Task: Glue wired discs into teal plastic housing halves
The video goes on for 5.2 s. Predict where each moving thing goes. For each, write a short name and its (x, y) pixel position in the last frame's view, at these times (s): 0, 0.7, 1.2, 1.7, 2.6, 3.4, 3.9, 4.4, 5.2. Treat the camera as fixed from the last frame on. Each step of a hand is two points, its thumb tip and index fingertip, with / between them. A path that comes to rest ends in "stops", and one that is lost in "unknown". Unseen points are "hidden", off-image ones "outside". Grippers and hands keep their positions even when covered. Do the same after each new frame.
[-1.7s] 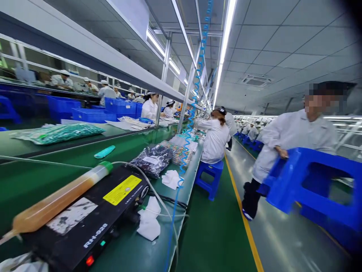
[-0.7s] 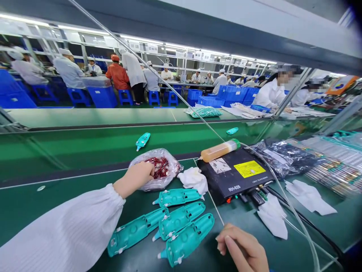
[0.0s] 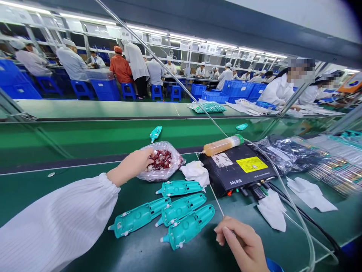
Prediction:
teal plastic housing half: (191, 226) (191, 226) (191, 226) (191, 226) (191, 235) (192, 235) (190, 236) (188, 237) (192, 237)
small disc with red wires: hidden hidden hidden (189, 244) (191, 236) stops
left hand: (155, 162)/(153, 160) (152, 168)/(149, 165) (161, 173)/(159, 178) (184, 236)/(187, 249) (174, 256)/(182, 262) (174, 255)/(182, 262) (175, 255)/(182, 263) (177, 253)/(182, 260) (176, 260)/(181, 271)
right hand: (224, 227)/(218, 239) (220, 229)/(214, 239) (225, 224)/(216, 223) (189, 244)/(189, 244) (202, 229)/(199, 237) (202, 237)/(193, 239) (203, 241)/(191, 241) (203, 241)/(190, 239) (221, 229)/(205, 226)

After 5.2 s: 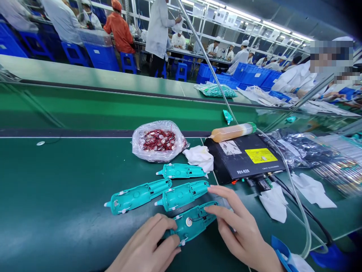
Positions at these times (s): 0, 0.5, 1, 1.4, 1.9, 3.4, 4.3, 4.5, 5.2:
teal plastic housing half: (192, 221) (124, 81) (256, 96) stops
teal plastic housing half: (184, 195) (184, 195) (184, 195) (184, 195) (184, 195) (181, 212) stops
small disc with red wires: hidden hidden hidden hidden (175, 163) (182, 211) stops
left hand: (174, 243)/(178, 252) (120, 105)/(119, 107) (165, 139)/(164, 134) (159, 137)/(158, 132) (172, 153)/(175, 157) (168, 227)/(180, 215) (172, 221)/(183, 216) (172, 225)/(181, 217) (173, 217)/(180, 216)
right hand: (223, 216)/(207, 212) (235, 196)/(226, 192) (227, 196)/(219, 194) (225, 197)/(216, 196) (215, 198)/(210, 178) (194, 204)/(188, 210) (191, 205)/(188, 210) (190, 204)/(188, 210) (188, 207)/(184, 212)

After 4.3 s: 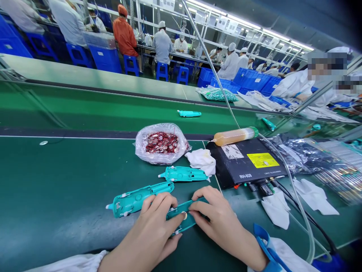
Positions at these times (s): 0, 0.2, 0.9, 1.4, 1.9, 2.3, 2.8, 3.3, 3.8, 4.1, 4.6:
teal plastic housing half: (184, 216) (185, 216) (183, 216) (182, 217) (181, 217) (182, 218) (137, 112) (189, 120) stops
left hand: (174, 225)/(185, 219) (174, 228)/(184, 221) (175, 220)/(182, 220) (172, 219)/(179, 221) (169, 221)/(178, 219) (169, 225)/(179, 220) (135, 115)/(125, 115) (167, 146)/(165, 142) (166, 149)/(166, 143) (162, 131)/(159, 129) (158, 128)/(154, 127)
right hand: (193, 208)/(190, 213) (192, 208)/(190, 214) (191, 210)/(187, 216) (189, 212)/(186, 216) (188, 212)/(185, 216) (190, 211)/(186, 209) (220, 196)/(215, 192) (214, 198)/(209, 196) (211, 196)/(207, 201) (211, 196)/(208, 201) (206, 196)/(203, 204)

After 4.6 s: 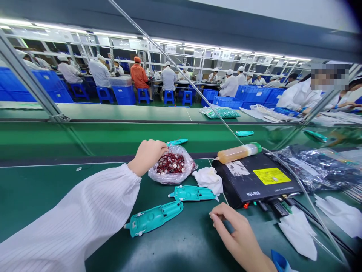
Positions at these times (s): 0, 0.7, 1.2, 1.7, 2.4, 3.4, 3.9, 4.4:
teal plastic housing half: (156, 218) (156, 218) (156, 218) (156, 219) (173, 241) (172, 240) (172, 238) (151, 136)
small disc with red wires: hidden hidden (184, 210) (171, 225) (173, 239) (177, 238) hidden hidden
left hand: (168, 151)/(165, 150) (174, 167)/(173, 162) (180, 205)/(182, 214) (147, 238)/(153, 210) (168, 267)/(173, 240) (167, 265)/(174, 245) (169, 258)/(174, 242) (148, 137)/(142, 129)
right hand: (214, 214)/(213, 223) (208, 224)/(207, 232) (194, 218)/(187, 197) (184, 220)/(180, 229) (188, 231)/(184, 241) (187, 232)/(183, 241) (184, 230)/(180, 234) (215, 195)/(209, 196)

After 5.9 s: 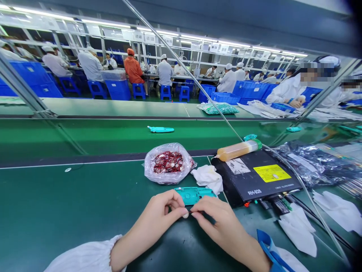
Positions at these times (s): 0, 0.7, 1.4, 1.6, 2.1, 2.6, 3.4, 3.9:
teal plastic housing half: (193, 196) (193, 196) (187, 204) stops
small disc with red wires: (186, 214) (184, 213) (190, 200) (188, 207) (187, 208) (187, 206) stops
left hand: (188, 209)/(183, 212) (186, 207)/(181, 209) (172, 217)/(181, 205) (168, 222)/(182, 210) (169, 222)/(183, 210) (167, 220)/(185, 211) (169, 212)/(185, 212) (169, 213)/(187, 209)
right hand: (196, 213)/(191, 218) (193, 212)/(190, 216) (200, 200)/(196, 203) (199, 205)/(197, 210) (199, 204)/(197, 212) (198, 203)/(197, 211) (196, 202)/(196, 211) (196, 201)/(191, 205)

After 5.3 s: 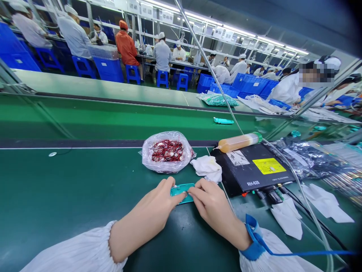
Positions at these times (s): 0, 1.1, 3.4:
teal plastic housing half: (183, 193) (135, 113) (161, 127)
left hand: (169, 199)/(185, 198) (131, 116)/(128, 110) outside

